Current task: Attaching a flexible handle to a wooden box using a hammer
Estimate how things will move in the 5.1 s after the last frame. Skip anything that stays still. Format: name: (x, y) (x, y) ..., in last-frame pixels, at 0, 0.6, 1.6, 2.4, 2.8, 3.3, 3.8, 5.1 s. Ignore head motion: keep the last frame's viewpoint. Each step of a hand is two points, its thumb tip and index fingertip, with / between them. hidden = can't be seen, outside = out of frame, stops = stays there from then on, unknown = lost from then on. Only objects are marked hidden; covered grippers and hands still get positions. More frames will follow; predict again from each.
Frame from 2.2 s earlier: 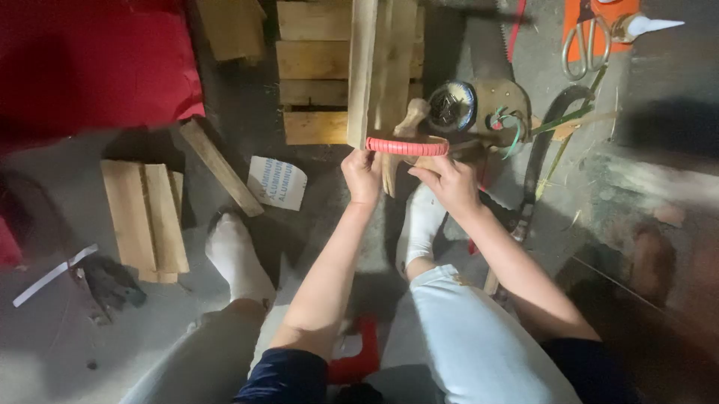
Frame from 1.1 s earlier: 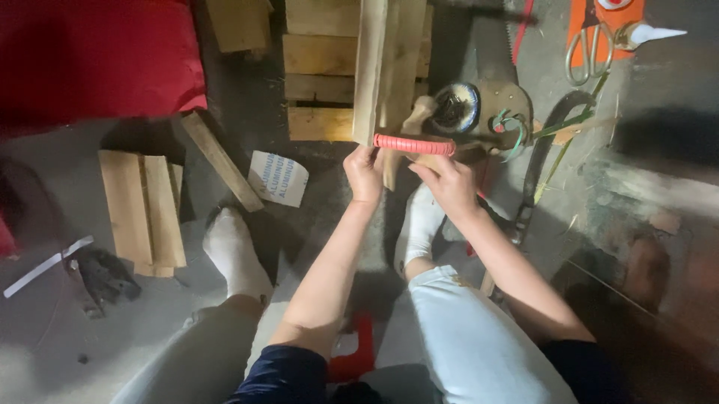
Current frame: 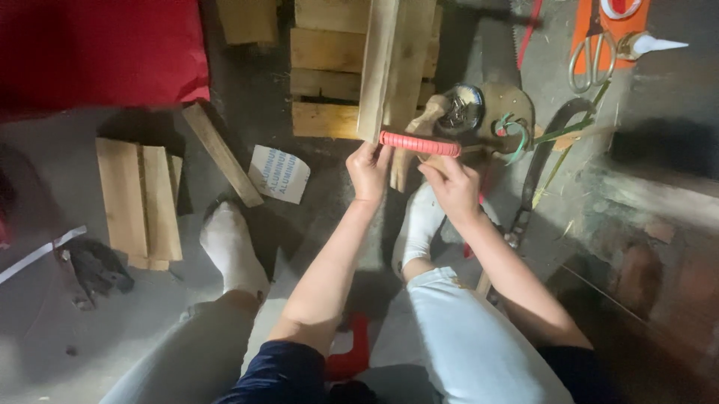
wooden slat box with red-wrapped hoops: (397, 67) (401, 64) (341, 53) (361, 50) (368, 49) (411, 32) (367, 112) (351, 71)
claw hammer: (438, 165) (470, 219) (499, 231) stops
left hand: (388, 144)/(387, 146) (395, 152)/(375, 151) (368, 130)/(373, 131) (371, 135)/(364, 133) (367, 132)/(362, 138) (356, 85)/(335, 49) (273, 123)/(292, 116) (323, 113)/(337, 113)
right hand: (424, 166)/(427, 164) (457, 222)/(469, 207) (496, 154)/(502, 140) (426, 151)/(410, 119) outside (499, 49)/(501, 27) (418, 167)/(424, 150) (421, 141)/(421, 111)

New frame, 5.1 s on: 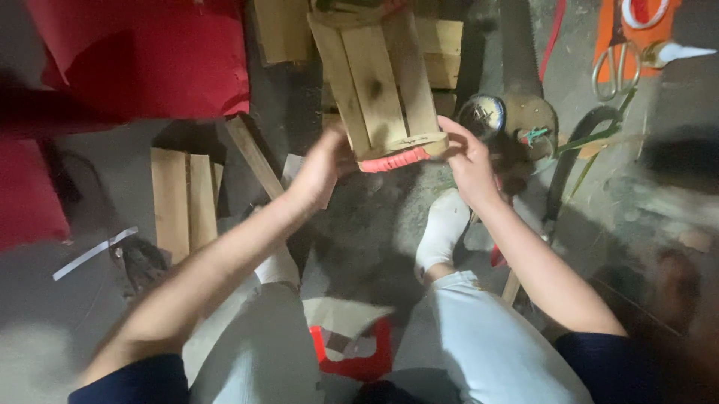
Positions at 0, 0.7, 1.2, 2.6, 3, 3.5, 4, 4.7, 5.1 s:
wooden slat box with red-wrapped hoops: (376, 83) (379, 76) (374, 72) (399, 75) (395, 81) (396, 83) (387, 78) stops
left hand: (351, 122)/(363, 122) (380, 144)/(374, 124) (381, 132)/(371, 126) (377, 142)/(378, 117) (393, 156)/(373, 126) (394, 165)/(355, 116) (378, 157)/(371, 149) (381, 154)/(373, 147) (383, 153)/(374, 148)
right hand: (442, 147)/(442, 119) (433, 130)/(445, 96) (421, 134)/(425, 131) (448, 127)/(448, 138) (434, 142)/(440, 145) (427, 140)/(437, 144) (422, 152)/(431, 135) (422, 151)/(422, 149) (482, 126)/(482, 111)

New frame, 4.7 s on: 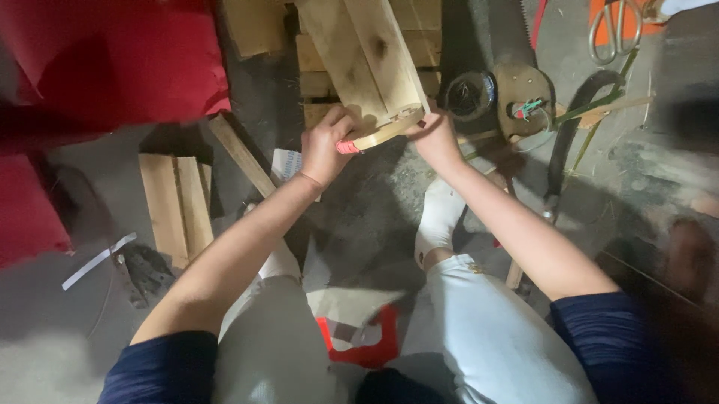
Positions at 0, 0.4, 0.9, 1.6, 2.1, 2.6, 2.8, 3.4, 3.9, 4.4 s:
right hand: (410, 132)/(411, 130) (468, 100)/(467, 84) (478, 105)/(475, 96) (481, 95)/(479, 89) (420, 79)/(418, 91) (405, 99)/(410, 107) (402, 88)/(410, 97) (394, 95)/(403, 96) (404, 82)/(397, 99) (477, 92)/(474, 85)

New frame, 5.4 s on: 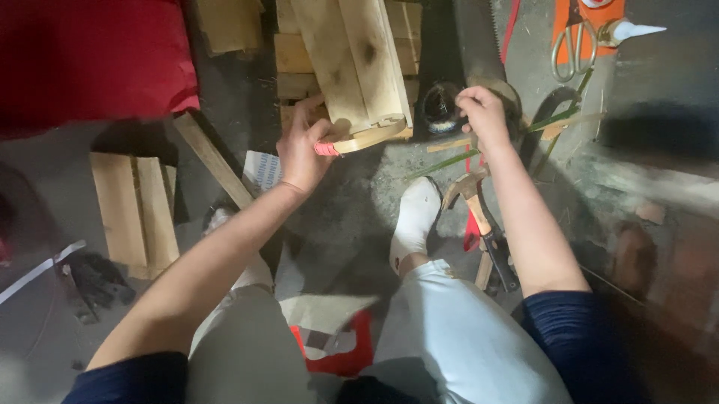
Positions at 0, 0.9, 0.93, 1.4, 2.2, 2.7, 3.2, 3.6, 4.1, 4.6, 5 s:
claw hammer: (483, 222) (483, 222) (483, 222) (483, 222) (483, 222) (483, 222) (483, 222) (483, 222) (477, 212) (458, 203) (390, 160)
left hand: (348, 137)/(331, 131) (343, 140)/(331, 133) (343, 139)/(330, 133) (346, 131)/(339, 127) (346, 137)/(338, 131) (348, 137)/(341, 128) (354, 135)/(347, 132) stops
right hand: (459, 101)/(459, 97) (382, 154)/(380, 151) (381, 154)/(380, 151) (368, 141)/(360, 142) (356, 131)/(350, 128) (356, 133)/(350, 129) (353, 131)/(347, 128) (354, 152)/(363, 148) (467, 212)/(476, 207) (448, 207)/(460, 189) (387, 173)/(398, 150)

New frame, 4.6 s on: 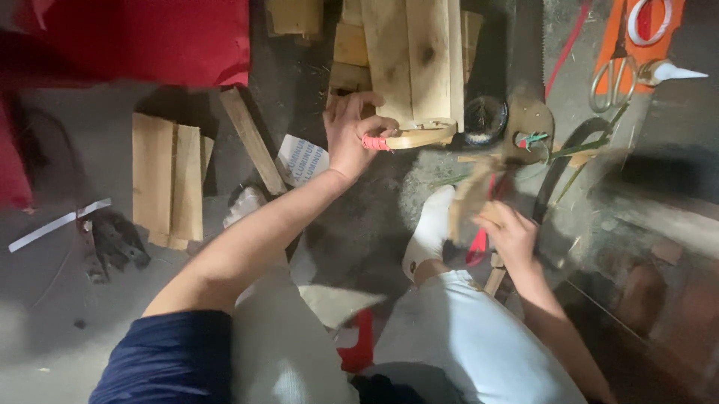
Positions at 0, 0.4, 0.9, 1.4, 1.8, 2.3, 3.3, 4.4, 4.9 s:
wooden slat box with red-wrapped hoops: (412, 63) (413, 65) (413, 69) (415, 66) (416, 64) (417, 67) (418, 69) (424, 71) (434, 66)
claw hammer: (490, 215) (442, 163) (443, 157) (441, 151) (441, 151) (440, 151) (439, 156) (446, 212) (492, 235)
left hand: (396, 132)/(392, 131) (395, 133)/(391, 130) (393, 131)/(390, 129) (392, 132)/(387, 129) (391, 132)/(389, 128) (393, 130)/(390, 128) (392, 132)/(391, 130) (399, 138)/(397, 130) (394, 145)/(373, 82)
right hand: (472, 219)/(487, 203) (423, 176)/(437, 155) (422, 167)/(434, 158) (423, 163)/(424, 157) (423, 164)/(425, 158) (419, 161)/(424, 158) (421, 162)/(427, 160) (431, 220)/(441, 203) (487, 230)/(487, 233)

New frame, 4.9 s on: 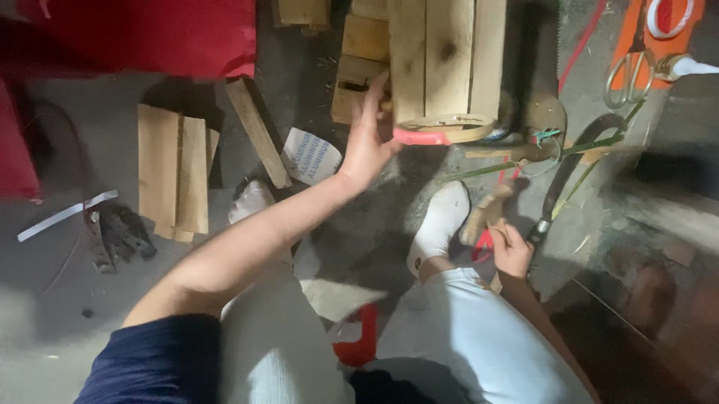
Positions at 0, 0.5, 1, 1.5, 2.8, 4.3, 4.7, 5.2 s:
wooden slat box with red-wrapped hoops: (446, 61) (454, 62) (456, 63) (444, 64) (429, 63) (433, 57) stops
claw hammer: (500, 233) (502, 247) (502, 247) (503, 248) (448, 158) (464, 214) (508, 261) (501, 265)
left hand: (403, 142)/(383, 77) (405, 125)/(413, 102) (419, 125)/(417, 124) (409, 120)/(405, 110) (400, 128)/(399, 122) (401, 132)/(397, 125) (387, 142)/(396, 115) (362, 152)/(371, 114)
right hand: (495, 228)/(495, 231) (498, 241)/(499, 245) (496, 242)/(496, 254) (502, 240)/(500, 255) (434, 165)/(447, 154) (449, 219)/(457, 201) (505, 254)/(507, 265) (508, 199)/(519, 187)

